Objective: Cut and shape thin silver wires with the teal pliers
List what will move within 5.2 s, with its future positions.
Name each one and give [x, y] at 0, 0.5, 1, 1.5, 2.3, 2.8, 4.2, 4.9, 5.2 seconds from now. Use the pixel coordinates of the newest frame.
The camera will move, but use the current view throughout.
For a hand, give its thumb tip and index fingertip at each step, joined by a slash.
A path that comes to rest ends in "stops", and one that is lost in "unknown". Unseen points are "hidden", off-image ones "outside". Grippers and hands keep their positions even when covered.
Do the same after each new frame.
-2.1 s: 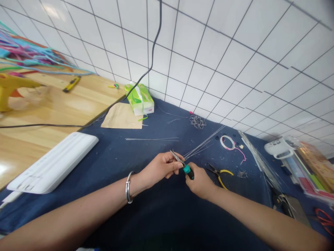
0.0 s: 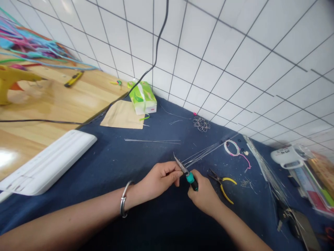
teal-handled pliers: [189, 177] [190, 177] [190, 176] [189, 175] [190, 174] [198, 172] [188, 180] [180, 189] [187, 185]
bundle of long thin silver wires: [202, 153] [201, 149] [201, 149] [201, 149] [202, 151] [191, 159] stops
left hand: [182, 172]/[179, 183] [181, 170]/[179, 178] [181, 168]/[179, 176] [180, 168]/[178, 176] [180, 167]/[178, 174] [178, 161]/[178, 167] [169, 155]/[170, 159] [167, 152]/[170, 154] [169, 151]/[171, 152]
right hand: [194, 188]/[191, 183] [191, 195]/[185, 185] [189, 193]/[184, 183] [189, 187]/[186, 183] [191, 183]/[190, 184] [199, 190]/[195, 187] [188, 195]/[182, 195] [181, 204]/[171, 211] [188, 203]/[176, 201]

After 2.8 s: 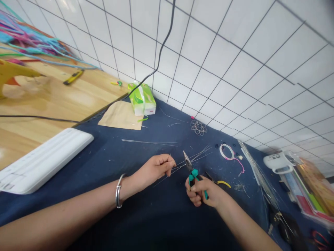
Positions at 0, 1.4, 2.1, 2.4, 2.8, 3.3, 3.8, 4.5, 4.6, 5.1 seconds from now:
teal-handled pliers: [194, 174] [184, 181] [175, 190] [183, 187] [203, 168] [202, 165] [204, 164] stops
bundle of long thin silver wires: [187, 162] [187, 162] [187, 162] [187, 162] [187, 162] [187, 162] [191, 160] [195, 157] [194, 156] [192, 158]
left hand: [175, 163]/[175, 168] [166, 157]/[167, 161] [164, 154]/[167, 156] [167, 153]/[168, 154] [169, 151]/[170, 154] [170, 164]/[172, 167] [174, 168]/[172, 171] [170, 166]/[169, 169] [169, 164]/[168, 168] [169, 167]/[170, 170]
right hand: [194, 191]/[191, 189] [183, 197]/[178, 197] [176, 205]/[166, 212] [183, 204]/[172, 202] [197, 176]/[192, 172] [198, 170]/[192, 168] [200, 169]/[195, 167] stops

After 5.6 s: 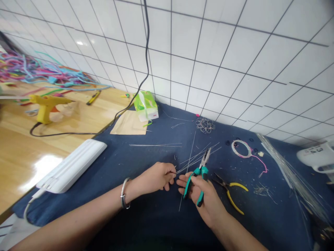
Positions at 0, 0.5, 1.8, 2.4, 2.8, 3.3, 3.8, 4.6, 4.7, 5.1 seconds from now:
teal-handled pliers: [201, 171] [196, 174] [211, 168] [210, 168] [210, 168] [199, 172] [188, 182] [184, 185] stops
bundle of long thin silver wires: [194, 161] [192, 162] [190, 149] [183, 142] [179, 138] [173, 133] [180, 156] [184, 159] stops
left hand: [174, 174]/[175, 179] [180, 181]/[182, 181] [183, 187]/[181, 186] [166, 155]/[167, 158] [167, 156]/[165, 159] [167, 159]/[169, 160] [170, 181]/[174, 180] [168, 191]/[173, 190] [168, 191]/[173, 190] [169, 192]/[178, 185]
right hand: [193, 176]/[189, 175] [191, 183]/[186, 178] [205, 172]/[202, 165] [204, 172]/[200, 166] [204, 173]/[200, 166] [193, 182]/[192, 172] [185, 196]/[181, 182] [180, 199]/[178, 188] [180, 198]/[178, 189] [182, 196]/[181, 189]

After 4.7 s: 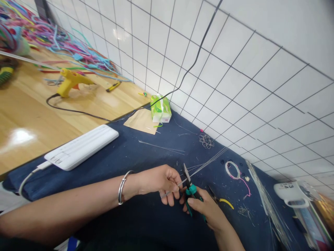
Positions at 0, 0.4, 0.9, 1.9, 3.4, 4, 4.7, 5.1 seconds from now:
teal-handled pliers: [190, 189] [191, 189] [190, 190] [190, 191] [190, 193] [193, 189] [177, 202] [176, 199]
bundle of long thin silver wires: [204, 167] [203, 165] [203, 166] [204, 169] [206, 170] [205, 165] [189, 165] [186, 160]
bundle of short silver wire pieces: hidden hidden hidden [171, 191] [171, 192] [170, 188] [170, 165] [175, 174]
left hand: [181, 191]/[183, 190] [180, 191]/[186, 188] [179, 192]/[185, 188] [179, 193]/[185, 187] [180, 194]/[186, 188] [178, 190]/[183, 184] [175, 165]/[174, 164] [179, 174]/[178, 172]
right hand: [188, 199]/[184, 192] [188, 199]/[185, 193] [186, 199]/[184, 195] [184, 198]/[186, 195] [188, 199]/[188, 198] [190, 200]/[189, 199] [182, 212]/[182, 207] [181, 209]/[181, 207]

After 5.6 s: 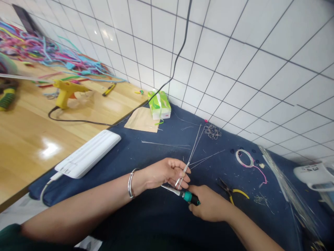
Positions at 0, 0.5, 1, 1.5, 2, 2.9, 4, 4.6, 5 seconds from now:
teal-handled pliers: [187, 197] [186, 198] [193, 199] [195, 199] [195, 199] [206, 186] [198, 185] stops
bundle of long thin silver wires: [193, 153] [180, 140] hidden hidden hidden [196, 149] [201, 164] stops
bundle of short silver wire pieces: [181, 176] [177, 162] hidden hidden hidden [179, 177] [179, 191] stops
left hand: [186, 174]/[189, 172] [180, 160]/[181, 160] [177, 152]/[179, 155] [177, 154]/[179, 157] [178, 154]/[179, 158] [186, 178]/[186, 178] [187, 193]/[192, 191] [187, 194]/[194, 190] [188, 194]/[195, 189]
right hand: [193, 207]/[192, 204] [192, 207]/[194, 202] [195, 210]/[198, 206] [197, 211]/[200, 207] [197, 211]/[200, 207] [201, 195]/[201, 189] [196, 196]/[193, 189] [197, 198]/[192, 190] [199, 198]/[192, 189]

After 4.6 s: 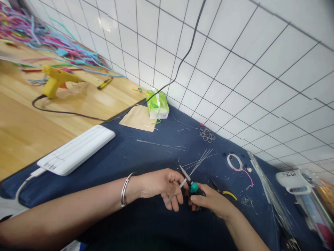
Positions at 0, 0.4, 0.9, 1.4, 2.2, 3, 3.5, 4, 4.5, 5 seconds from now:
teal-handled pliers: [194, 188] [194, 188] [193, 187] [192, 187] [193, 187] [193, 188] [193, 188] [199, 189] [182, 193] [180, 194]
bundle of long thin silver wires: [197, 166] [198, 166] [198, 166] [196, 167] [200, 163] [198, 161] [195, 162] [207, 160] [189, 164] [180, 164]
bundle of short silver wire pieces: [175, 192] [175, 192] [175, 192] [174, 192] [175, 191] [175, 190] [175, 190] [175, 182] [175, 175] [176, 168]
left hand: [183, 193]/[189, 190] [183, 194]/[190, 189] [182, 194]/[190, 189] [180, 194]/[188, 189] [181, 192]/[188, 188] [181, 192]/[188, 188] [180, 193]/[187, 188] [179, 183]/[185, 180] [166, 154]/[172, 152] [181, 169]/[183, 165]
right hand: [191, 198]/[186, 190] [193, 198]/[186, 190] [192, 199]/[186, 188] [191, 197]/[186, 190] [188, 195]/[189, 192] [192, 198]/[192, 197] [193, 199]/[192, 198] [197, 195]/[198, 196] [185, 202]/[185, 198] [184, 202]/[186, 200]

